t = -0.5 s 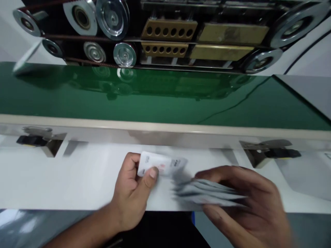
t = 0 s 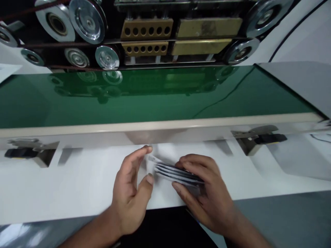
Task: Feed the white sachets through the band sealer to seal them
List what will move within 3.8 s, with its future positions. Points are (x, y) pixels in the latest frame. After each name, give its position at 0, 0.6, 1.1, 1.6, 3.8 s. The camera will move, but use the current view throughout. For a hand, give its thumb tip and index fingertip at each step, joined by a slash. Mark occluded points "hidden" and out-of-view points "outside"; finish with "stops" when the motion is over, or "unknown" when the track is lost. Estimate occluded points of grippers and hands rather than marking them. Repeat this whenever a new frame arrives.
stack of white sachets: (173, 173) (155, 167) (152, 177) (147, 183) hidden
white sachet with red print: hidden hidden (159, 174) (185, 179) (273, 42)
left hand: (150, 171)/(148, 152) (163, 191)/(153, 148) (155, 174)/(154, 154) (148, 178)/(153, 151) unknown
right hand: (180, 181)/(181, 164) (168, 189)/(162, 176) (172, 180)/(184, 157) (191, 179)/(190, 174) (279, 47)/(302, 23)

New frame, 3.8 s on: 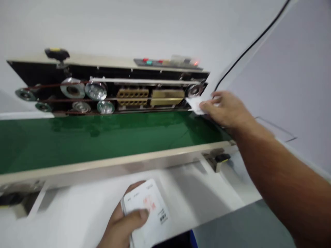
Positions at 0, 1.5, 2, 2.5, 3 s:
stack of white sachets: hidden (138, 211) (134, 211) (129, 210) (123, 210)
white sachet with red print: (198, 105) (153, 109) stops
white sachet with red print: hidden (161, 189) (228, 106) (193, 103) (170, 111)
right hand: (202, 106)/(207, 97) (165, 192)/(161, 182) (228, 106)/(225, 100) (198, 107)/(206, 96) (143, 195)/(142, 184)

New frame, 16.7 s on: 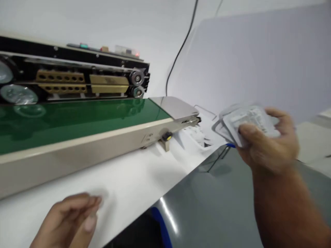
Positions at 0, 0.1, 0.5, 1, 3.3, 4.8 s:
stack of white sachets: (247, 125) (220, 140) (77, 202) (75, 205) (86, 206) (65, 196)
white sachet with red print: hidden hidden (91, 189) (111, 180) (137, 85) hidden
white sachet with red print: hidden hidden hidden hidden (92, 206) (101, 187)
right hand: (229, 125)/(246, 115) (204, 143)/(222, 125) (75, 202)/(86, 182) (116, 183)/(107, 179) (141, 82)/(147, 77) (101, 191)/(107, 181)

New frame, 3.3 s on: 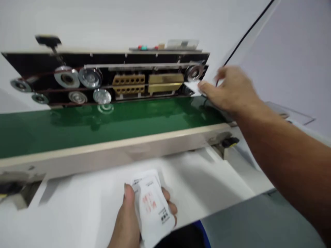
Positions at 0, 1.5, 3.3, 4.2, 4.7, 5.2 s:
stack of white sachets: (153, 207) (130, 188) (152, 201) (149, 195) hidden hidden
white sachet with red print: (194, 87) (27, 103) stops
white sachet with red print: (154, 207) (155, 188) (195, 87) (172, 88) stops
white sachet with red print: hidden hidden (152, 195) (201, 152) (230, 83) (198, 87)
left hand: (129, 178)/(164, 191) (144, 183)/(136, 166) (137, 176)/(167, 187) (141, 178)/(163, 188) unknown
right hand: (202, 84)/(210, 77) (160, 194)/(163, 185) (198, 80)/(206, 81) (200, 154)/(200, 151) (231, 86)/(233, 78) (201, 84)/(208, 79)

